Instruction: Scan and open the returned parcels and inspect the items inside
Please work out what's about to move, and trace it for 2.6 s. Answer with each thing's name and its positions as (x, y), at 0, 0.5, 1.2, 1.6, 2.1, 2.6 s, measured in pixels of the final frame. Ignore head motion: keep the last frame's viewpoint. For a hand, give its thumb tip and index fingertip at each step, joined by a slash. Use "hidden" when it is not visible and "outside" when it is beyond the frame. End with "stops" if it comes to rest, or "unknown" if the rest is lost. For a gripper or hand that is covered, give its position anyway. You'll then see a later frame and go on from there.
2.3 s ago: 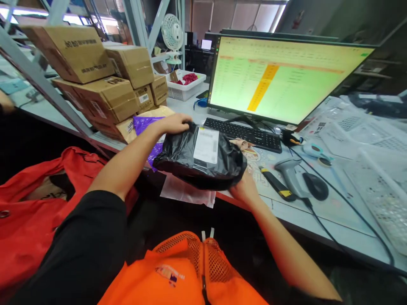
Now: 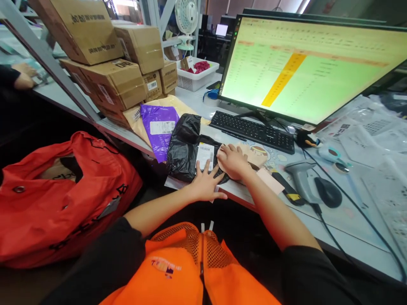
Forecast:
beige bra with tag: (254, 164) (243, 162) (246, 158) (240, 160) (234, 153) (234, 148)
left hand: (227, 199)/(225, 175) (235, 189)/(237, 174) (238, 187)/(243, 170) (228, 166)/(228, 163) (220, 148)/(218, 138) (218, 128)/(219, 121)
right hand: (217, 155)/(220, 148) (256, 168)/(251, 157) (225, 107)/(235, 117) (224, 118)/(225, 119) (233, 172)/(234, 159) (233, 171)/(238, 157)

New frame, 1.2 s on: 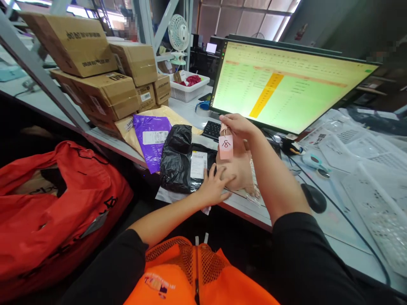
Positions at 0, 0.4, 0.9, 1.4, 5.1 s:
beige bra with tag: (237, 165) (232, 166) (226, 159) (226, 155) (231, 168)
left hand: (230, 194)/(234, 176) (220, 173)/(220, 170) (212, 155)/(210, 145) (210, 136)/(210, 129) (240, 269)/(249, 259)
right hand: (216, 117)/(225, 126) (216, 126)/(216, 127) (225, 178)/(226, 166) (225, 178)/(230, 164) outside

